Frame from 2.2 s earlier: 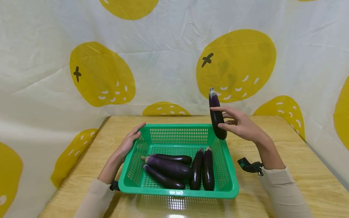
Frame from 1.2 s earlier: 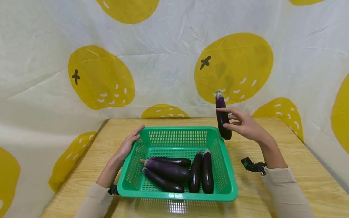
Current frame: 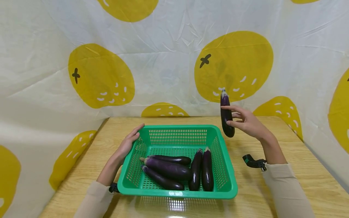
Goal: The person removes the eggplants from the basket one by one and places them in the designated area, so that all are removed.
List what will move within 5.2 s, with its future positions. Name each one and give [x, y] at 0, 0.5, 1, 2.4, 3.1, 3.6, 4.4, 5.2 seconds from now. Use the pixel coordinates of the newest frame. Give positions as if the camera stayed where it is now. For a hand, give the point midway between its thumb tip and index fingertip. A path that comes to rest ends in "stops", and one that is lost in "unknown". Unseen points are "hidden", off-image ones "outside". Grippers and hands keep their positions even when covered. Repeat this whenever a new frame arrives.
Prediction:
small dark purple eggplant: [227, 114] [227, 115] [228, 116] [229, 118] [229, 119] [229, 119] [231, 124] [232, 128]

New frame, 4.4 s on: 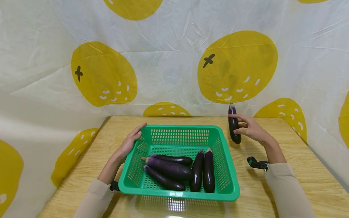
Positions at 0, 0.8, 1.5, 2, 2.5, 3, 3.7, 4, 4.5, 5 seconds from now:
small dark purple eggplant: [234, 125] [234, 129] stops
right hand: [235, 123] [236, 128] stops

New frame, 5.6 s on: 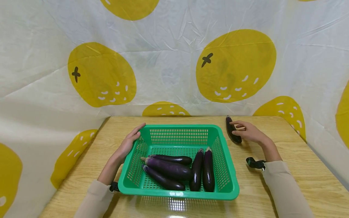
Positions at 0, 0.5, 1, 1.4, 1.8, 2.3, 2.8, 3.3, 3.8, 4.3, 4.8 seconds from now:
right hand: [235, 128] [235, 117] [226, 113] [215, 119] [199, 121] [175, 130] [167, 144] [169, 155] [173, 161] [174, 161] [174, 156]

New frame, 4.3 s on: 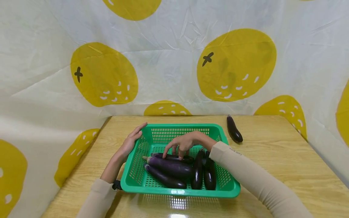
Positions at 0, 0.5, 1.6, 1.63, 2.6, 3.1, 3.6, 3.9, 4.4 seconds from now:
slender dark purple eggplant: [173, 157] [173, 153] [173, 143] [173, 143] [179, 130] [189, 118] [208, 113] [218, 113] [226, 114]
right hand: [175, 160] [176, 154] [175, 144] [175, 144] [181, 132] [192, 120] [213, 115] [223, 115] [231, 116]

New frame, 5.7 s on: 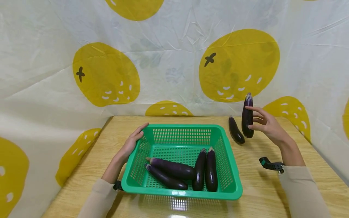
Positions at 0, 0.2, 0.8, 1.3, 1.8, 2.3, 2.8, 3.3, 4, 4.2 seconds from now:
slender dark purple eggplant: [248, 116] [248, 117] [248, 122] [248, 124] [248, 125] [248, 125] [248, 125] [246, 128] stops
right hand: [251, 116] [251, 118] [251, 122] [251, 125] [251, 127] [251, 128] [254, 126] [253, 127] stops

